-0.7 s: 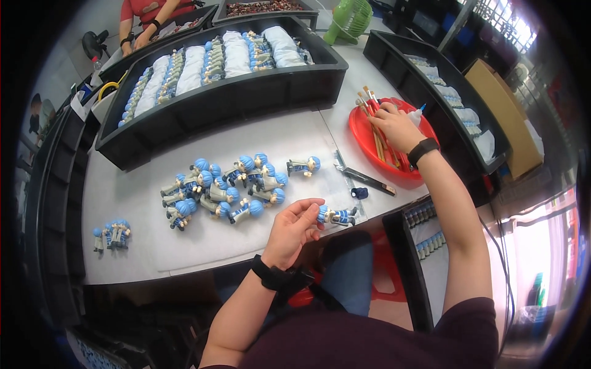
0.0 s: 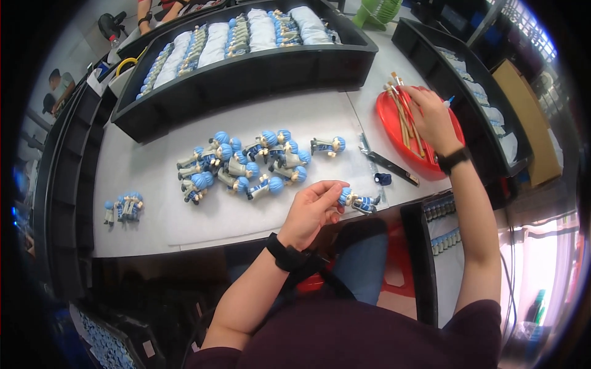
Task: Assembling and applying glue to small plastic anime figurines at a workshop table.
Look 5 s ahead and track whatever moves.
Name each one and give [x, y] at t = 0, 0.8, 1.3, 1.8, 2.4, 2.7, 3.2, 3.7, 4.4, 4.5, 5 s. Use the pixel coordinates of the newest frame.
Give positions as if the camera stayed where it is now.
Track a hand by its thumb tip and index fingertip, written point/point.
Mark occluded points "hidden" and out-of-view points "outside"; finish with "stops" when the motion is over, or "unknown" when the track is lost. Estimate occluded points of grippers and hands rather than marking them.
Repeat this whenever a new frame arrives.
blue-haired anime figurine: [358, 200] [362, 219] [373, 222] [453, 223] [445, 252] [436, 243] [429, 242] [427, 245] [440, 231] [440, 228] [446, 224]
left hand: [337, 187]/[347, 186] [348, 198]/[358, 199] [366, 210]/[373, 205] [355, 178]/[360, 167] [346, 159]/[356, 146] [349, 160]/[359, 152] [350, 161]/[360, 154] unknown
right hand: [414, 108]/[405, 92] [377, 227]/[366, 217] [386, 228]/[375, 222] [452, 233]/[452, 221] [442, 254]/[446, 245] [435, 249]/[437, 237] [430, 249]/[430, 237] [429, 251]/[428, 241] [438, 234]/[440, 228] [440, 232]/[441, 227] [446, 226]/[444, 224]

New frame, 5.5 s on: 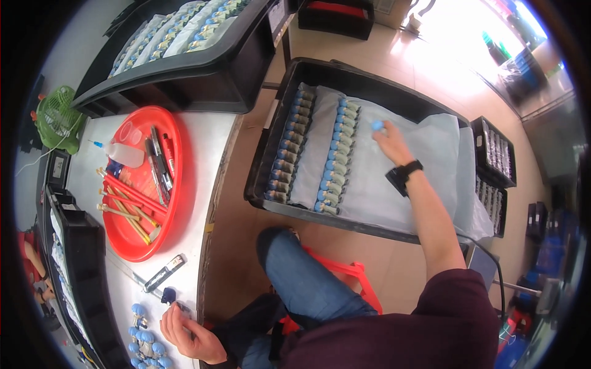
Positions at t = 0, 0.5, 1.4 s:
blue-haired anime figurine: [380, 128] [451, 168] [360, 108]
white liner sheet: [397, 161] [400, 169] [301, 134]
left hand: [181, 321]/[175, 308] [245, 300]/[245, 292] [262, 180]/[251, 171]
right hand: [377, 133]/[379, 129] [442, 172]/[442, 172] [343, 120]/[348, 115]

